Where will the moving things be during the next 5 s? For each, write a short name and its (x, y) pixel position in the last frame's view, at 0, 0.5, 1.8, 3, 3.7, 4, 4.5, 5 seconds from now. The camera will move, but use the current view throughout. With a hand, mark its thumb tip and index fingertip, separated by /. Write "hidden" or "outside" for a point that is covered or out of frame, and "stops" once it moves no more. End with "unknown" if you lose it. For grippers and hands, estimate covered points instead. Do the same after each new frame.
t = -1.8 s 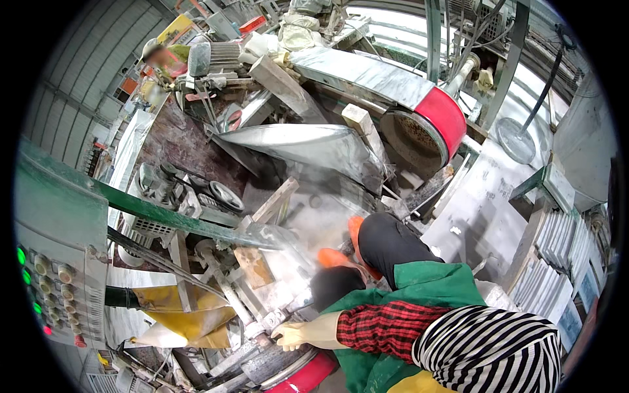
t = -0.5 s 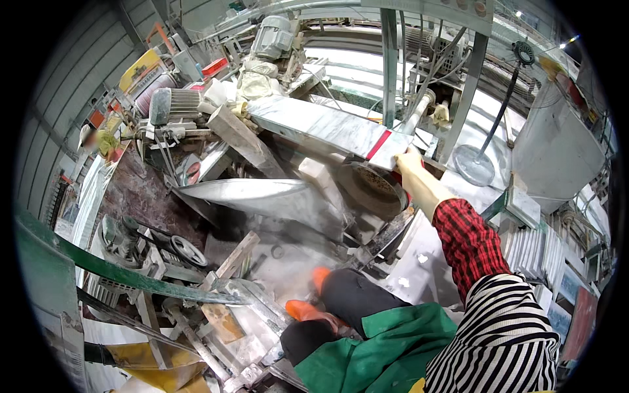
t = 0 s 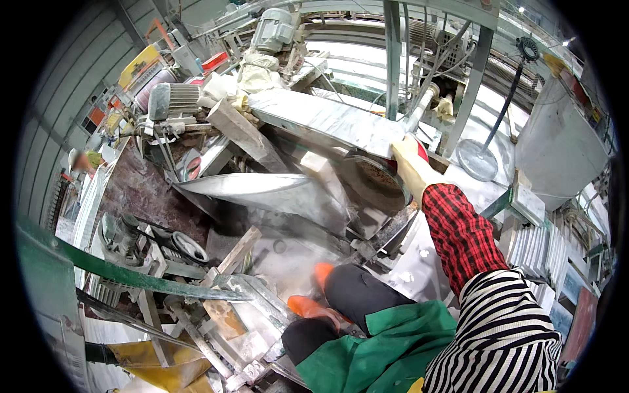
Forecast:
right hand: (393, 145)/(397, 136) (401, 140)/(407, 129) (265, 370)/(257, 364) (264, 374)/(258, 366) (264, 375)/(257, 368) stops

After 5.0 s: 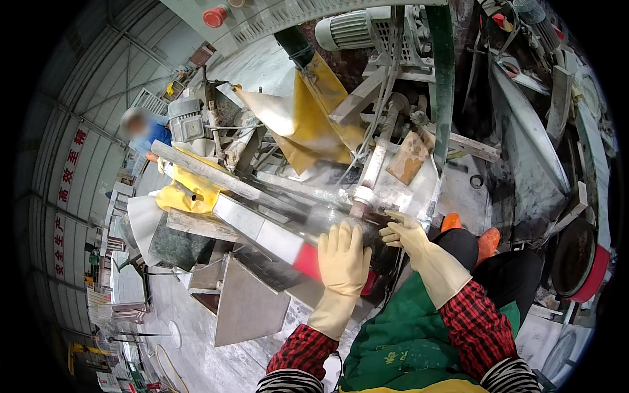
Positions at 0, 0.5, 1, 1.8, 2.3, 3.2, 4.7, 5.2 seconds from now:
small white marble tile: (280, 242) (280, 242) (280, 242) (284, 243) (319, 230) (603, 246) (610, 234) (610, 234)
left hand: (367, 249)/(359, 227) (374, 253)/(368, 231) (381, 257)/(377, 236) (376, 261)/(377, 241) (389, 267)/(386, 255) (310, 222)/(306, 211) (328, 230)/(327, 217) (336, 230)/(338, 209)
right hand: (388, 224)/(384, 212) (388, 224)/(383, 212) (390, 219)/(391, 206) (291, 258)/(290, 246) (318, 237)/(324, 220) (599, 247)/(602, 248) (388, 207)/(387, 220) (374, 216)/(375, 212)

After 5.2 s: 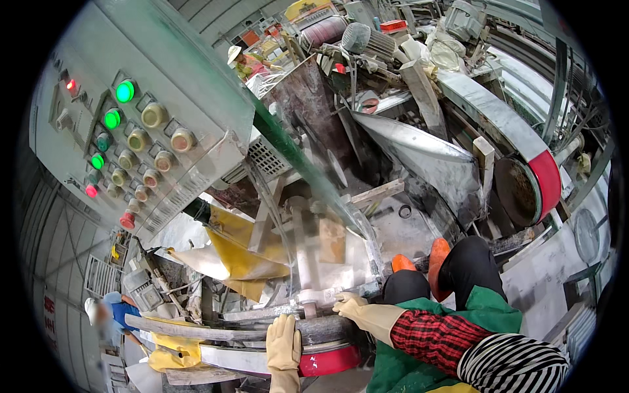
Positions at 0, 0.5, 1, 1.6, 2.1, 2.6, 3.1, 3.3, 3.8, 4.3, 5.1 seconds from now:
small white marble tile: hidden hidden hidden hidden hidden (271, 363) (280, 363) (275, 364) (267, 355) (447, 185) (530, 151)
left hand: (299, 334)/(291, 318) (302, 333)/(294, 318) (307, 332)/(300, 317) (315, 331)/(306, 317) (321, 331)/(310, 316) (324, 331)/(313, 316) (333, 331)/(324, 312) (335, 329)/(324, 313) (342, 330)/(329, 313) (346, 329)/(337, 315) (289, 336)/(278, 329)
right hand: (331, 303)/(331, 300) (325, 306)/(324, 298) (324, 308)/(323, 300) (328, 308)/(326, 299) (326, 302)/(325, 291) (295, 369)/(287, 354) (286, 359)/(280, 339) (290, 360)/(284, 339) (287, 365)/(270, 333) (438, 189)/(443, 174) (528, 157)/(532, 150)

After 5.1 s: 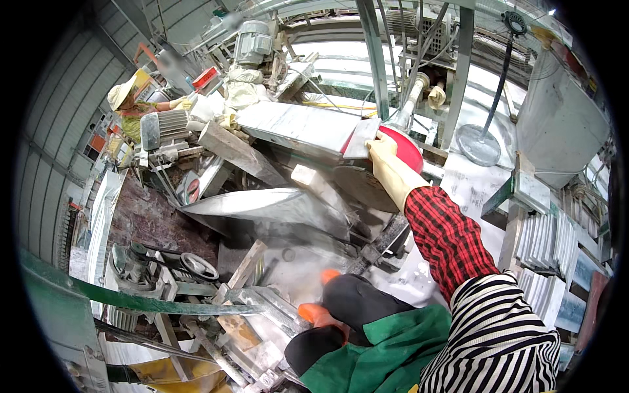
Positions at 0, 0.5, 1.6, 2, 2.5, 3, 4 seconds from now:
small white marble tile: hidden hidden outside outside outside (331, 178) (371, 139)
right hand: (364, 144)/(366, 133) (365, 139)/(366, 133) outside outside outside (327, 179)/(330, 169) (377, 141)/(378, 139)

